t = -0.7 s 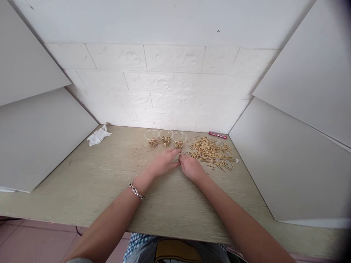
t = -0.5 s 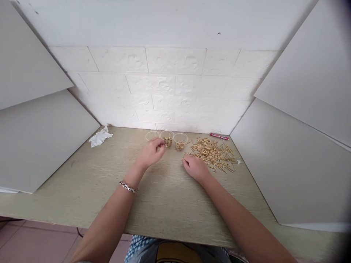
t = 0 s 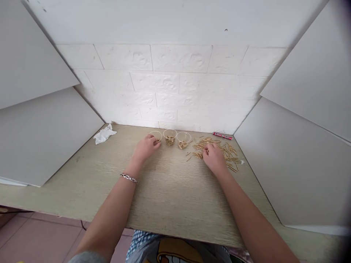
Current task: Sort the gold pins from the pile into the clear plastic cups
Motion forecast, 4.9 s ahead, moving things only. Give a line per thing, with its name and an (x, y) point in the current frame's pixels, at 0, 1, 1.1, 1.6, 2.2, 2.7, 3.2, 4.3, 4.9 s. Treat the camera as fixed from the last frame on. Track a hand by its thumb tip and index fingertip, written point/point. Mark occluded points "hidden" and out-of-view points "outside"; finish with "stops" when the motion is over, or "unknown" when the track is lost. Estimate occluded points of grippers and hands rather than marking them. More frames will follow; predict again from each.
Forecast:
left hand: (161, 143)/(156, 146) (160, 144)/(156, 148) (162, 144)/(156, 148) (162, 146)/(157, 149) (161, 145)/(155, 147) (159, 145)/(154, 147) (160, 145)/(154, 149) (160, 144)/(156, 149) (155, 136)/(156, 139)
right hand: (206, 150)/(205, 151) (170, 138)/(170, 136) (171, 137)/(170, 136) (168, 136)/(170, 136) (188, 156)/(190, 159) (187, 161)/(189, 164) stops

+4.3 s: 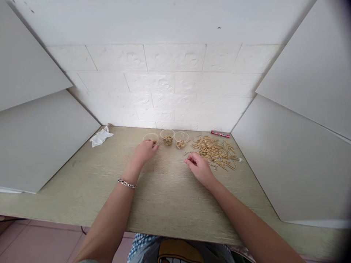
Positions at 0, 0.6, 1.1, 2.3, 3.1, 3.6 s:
gold pin: hidden hidden hidden (182, 150) (187, 155) (188, 157)
left hand: (158, 145)/(154, 150) (152, 137)/(154, 140) (151, 138)/(150, 137) (181, 151)/(184, 148) (188, 158)/(187, 159) (189, 159)/(189, 162)
right hand: (185, 161)/(188, 163) (184, 162)/(187, 164) (184, 163)/(186, 165) (187, 157)/(187, 155) (191, 156)/(188, 147) (190, 156)/(187, 148)

